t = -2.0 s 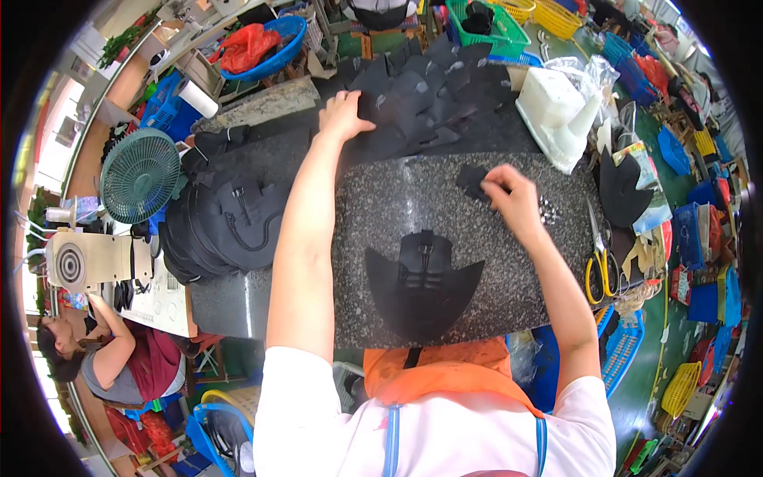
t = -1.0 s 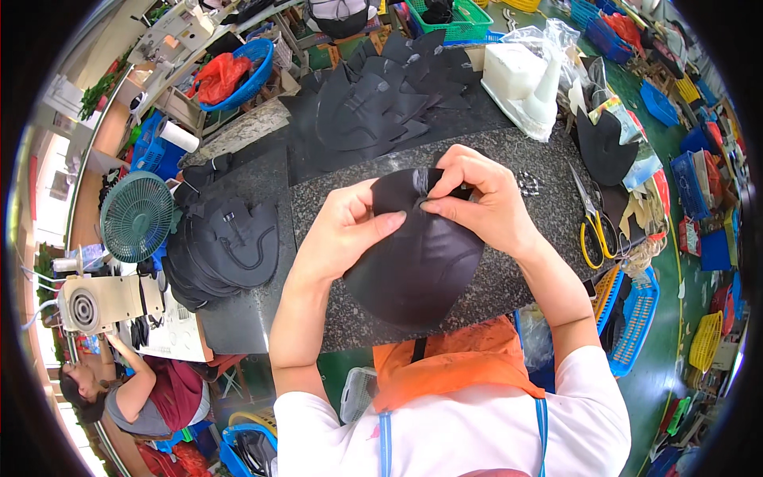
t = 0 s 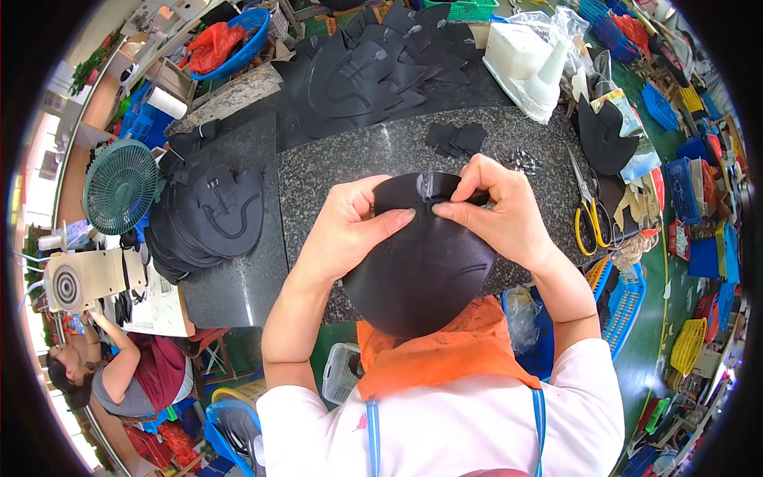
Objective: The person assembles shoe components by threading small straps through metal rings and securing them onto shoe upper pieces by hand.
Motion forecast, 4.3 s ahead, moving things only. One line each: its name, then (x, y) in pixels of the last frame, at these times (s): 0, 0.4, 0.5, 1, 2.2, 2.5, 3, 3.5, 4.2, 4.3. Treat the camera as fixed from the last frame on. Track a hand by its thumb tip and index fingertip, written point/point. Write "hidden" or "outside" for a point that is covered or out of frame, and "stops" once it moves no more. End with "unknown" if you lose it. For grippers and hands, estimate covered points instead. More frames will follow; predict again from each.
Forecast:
black shoe upper: (420, 256) (416, 261) (419, 266) (413, 261) (437, 283) (438, 274) (431, 278) (441, 277) (436, 265) (431, 258)
small black strap: (447, 199) (471, 216) (433, 210) (419, 192) (424, 203) (428, 201) (448, 222) (445, 224) hidden hidden
small metal ring: hidden hidden hidden hidden hidden hidden hidden hidden (521, 168) (507, 178)
left hand: (415, 217)/(420, 195) (417, 226)/(423, 198) (422, 236)/(427, 207) (413, 237)/(410, 184) (410, 242)/(417, 199) (413, 237)/(417, 196) (429, 257)/(437, 227) (432, 261)/(438, 228) (406, 248)/(413, 231) (416, 252)/(419, 231)
right hand: (441, 215)/(461, 203) (458, 217)/(467, 206) (448, 220)/(456, 210) (473, 179)/(473, 151) (451, 239)/(446, 221) (447, 228)/(443, 215) (450, 209)/(455, 200) (442, 198)/(448, 203) (525, 171)/(526, 171) (506, 188)/(506, 186)

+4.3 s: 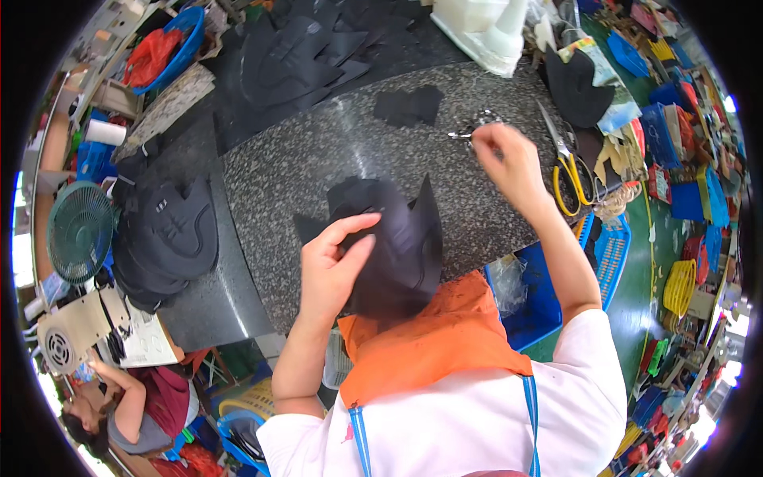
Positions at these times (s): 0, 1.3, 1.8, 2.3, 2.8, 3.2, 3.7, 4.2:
black shoe upper: (393, 253) (377, 275) (385, 269) (389, 279) (387, 279) (382, 282) (353, 244) (293, 241)
small black strap: hidden hidden hidden hidden (383, 215) (382, 213) (352, 187) (352, 184)
small metal ring: (473, 142) (392, 248) (395, 243) (398, 254) (396, 230) (394, 229) (356, 214) (354, 211)
left hand: (377, 243)/(379, 219) (401, 257)/(374, 211) (396, 254)/(369, 222) (388, 265)/(362, 234) (393, 240)/(393, 220) (391, 236)/(396, 222) (305, 122)/(277, 98) (292, 45)/(281, 33)
right hand: (474, 153)/(473, 151) (403, 249)/(405, 240) (400, 246)/(415, 242) (401, 255)/(417, 223) (407, 229)/(413, 220) (403, 226)/(407, 221) (383, 200)/(385, 176) (434, 106)/(424, 87)

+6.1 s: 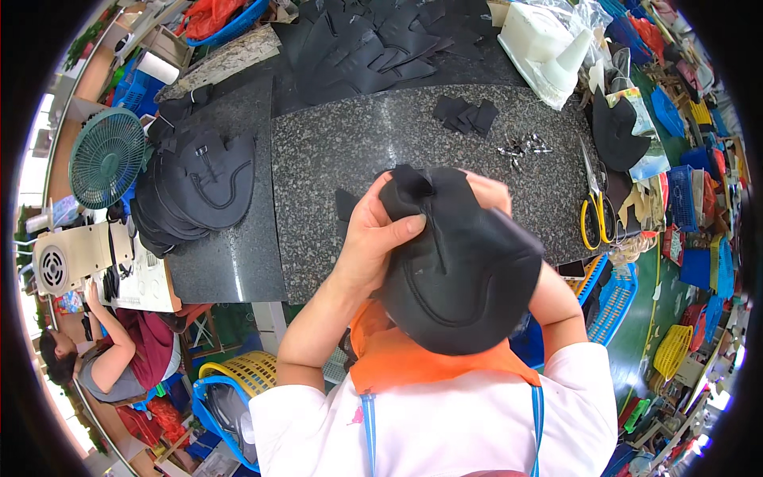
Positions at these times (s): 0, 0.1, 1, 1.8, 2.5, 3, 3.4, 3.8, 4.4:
black shoe upper: (455, 262) (463, 261) (436, 260) (444, 266) (451, 272) (457, 262) (429, 250) (430, 249) (424, 263)
small black strap: (411, 182) (413, 183) (438, 203) (440, 211) (447, 225) (453, 226) hidden hidden hidden
small metal ring: hidden hidden hidden hidden hidden hidden (545, 147) (450, 203) (430, 237)
left hand: (426, 223)/(417, 176) (423, 222)/(416, 175) (437, 243)/(440, 209) (435, 250)/(444, 218) (444, 251)/(459, 239) (439, 256)/(446, 230) (403, 237)/(409, 199) (421, 235)/(430, 209) (429, 249)/(434, 222)
right hand: (433, 218)/(425, 196) (443, 219)/(425, 191) (455, 199)/(457, 190) (444, 193)/(448, 188) (439, 204)/(449, 207) (440, 203)/(454, 225) (553, 154)/(555, 141) (484, 212)/(475, 195) (431, 237)/(435, 242)

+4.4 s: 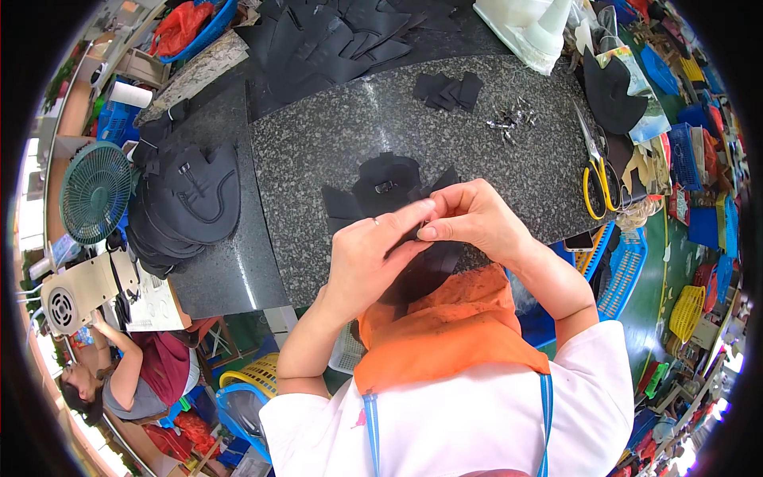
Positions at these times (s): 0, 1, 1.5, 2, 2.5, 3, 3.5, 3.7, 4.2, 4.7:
black shoe upper: (417, 256) (424, 249) (423, 248) (428, 257) (421, 261) (390, 227) stops
black shoe upper: hidden hidden hidden hidden hidden (317, 48) (317, 48) (317, 48) (316, 46) (295, 53)
small black strap: hidden (416, 203) (423, 204) (426, 206) (418, 201) (392, 160) (385, 162) stops
small metal ring: (423, 225) (428, 230) (437, 228) (434, 222) (425, 217) (392, 194) stops
left hand: (423, 239)/(424, 210) (420, 248)/(384, 191) (424, 243)/(396, 197) (420, 225)/(397, 180) (416, 219)/(420, 204) (356, 153)/(336, 114) (320, 50)/(302, 36) (310, 50)/(302, 33) (315, 47)/(300, 32) (279, 61)/(267, 43)
right hand: (422, 227)/(428, 231) (436, 236)/(445, 227) (435, 234)/(448, 231) (441, 226)/(450, 212) (438, 210)/(432, 208) (410, 200)/(415, 178) (476, 95)/(468, 81) (472, 92)/(469, 78) (471, 93)/(476, 84) (459, 85)/(461, 78)

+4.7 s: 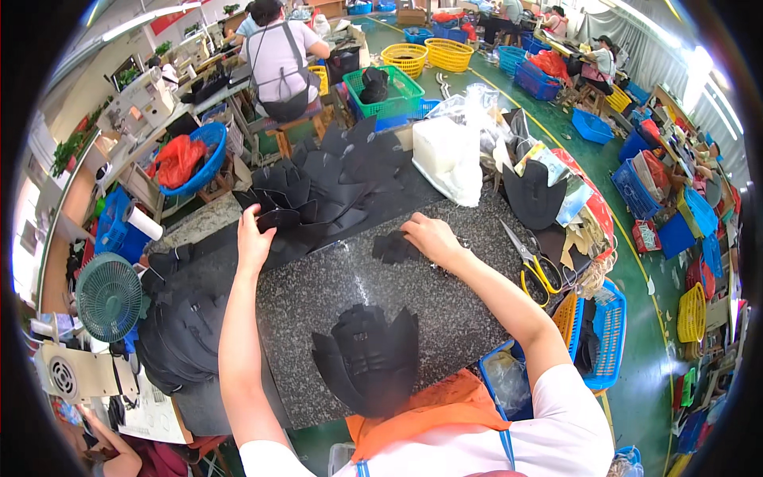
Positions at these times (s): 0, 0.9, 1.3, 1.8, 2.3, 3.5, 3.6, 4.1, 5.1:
black shoe upper: (284, 224) (372, 360) (380, 362) (385, 361) (405, 363) (402, 370) (402, 370) (410, 374) (401, 370)
small black strap: (405, 238) (394, 254) (375, 323) (354, 316) (365, 315) (389, 329) (390, 329) (392, 333) (384, 329)
left hand: (270, 227)/(261, 211) (343, 332)/(340, 317) (372, 341)/(374, 324) (364, 345)/(353, 310) (369, 341)/(361, 316) (387, 356)/(385, 335) (387, 356)/(385, 335) (391, 358)/(387, 335) (389, 355)/(387, 347)
right hand: (407, 238)/(408, 232) (391, 260)/(384, 257) (380, 326)/(381, 317) (395, 299)/(391, 280) (392, 346)/(380, 329) (389, 320)/(386, 315) (389, 319)/(386, 315) (384, 314)/(388, 313) (397, 344)/(394, 331)

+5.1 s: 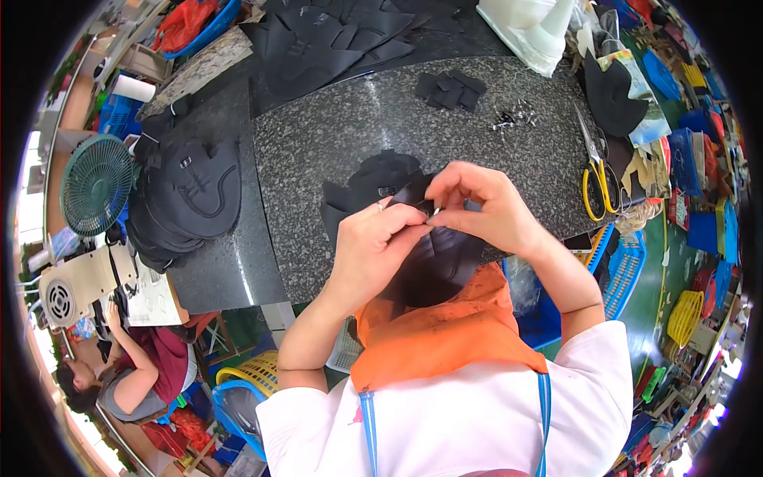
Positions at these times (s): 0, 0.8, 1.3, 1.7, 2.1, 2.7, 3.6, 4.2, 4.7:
black shoe upper: (427, 248) (411, 242) (414, 228) (422, 231) (421, 251) (408, 247) (333, 206) stops
black shoe upper: (304, 57) (304, 57) (304, 57) (304, 57) (304, 57) (304, 57) (317, 44) (376, 210) (405, 235)
small black strap: (415, 191) (405, 189) (410, 198) (414, 206) (418, 214) (411, 196) (389, 170) hidden hidden
small black strap: hidden hidden hidden hidden hidden hidden (458, 81) (467, 93) (417, 155)
small metal ring: (433, 216) (420, 220) (417, 224) (424, 225) (424, 228) (418, 210) (387, 187) hidden hidden
left hand: (420, 230)/(420, 218) (402, 228)/(413, 202) (415, 234)/(397, 191) (415, 232)/(406, 200) (421, 239)/(402, 200) (410, 217)/(416, 200) (313, 43)/(300, 36) (352, 152)/(350, 114) (417, 188)/(414, 153)
right hand: (435, 218)/(433, 198) (421, 226)/(423, 225) (423, 228)/(423, 218) (423, 233)/(428, 221) (429, 236)/(440, 208) (422, 206)/(437, 203) (462, 85)/(469, 79) (455, 106)/(450, 96) (429, 163)/(436, 150)

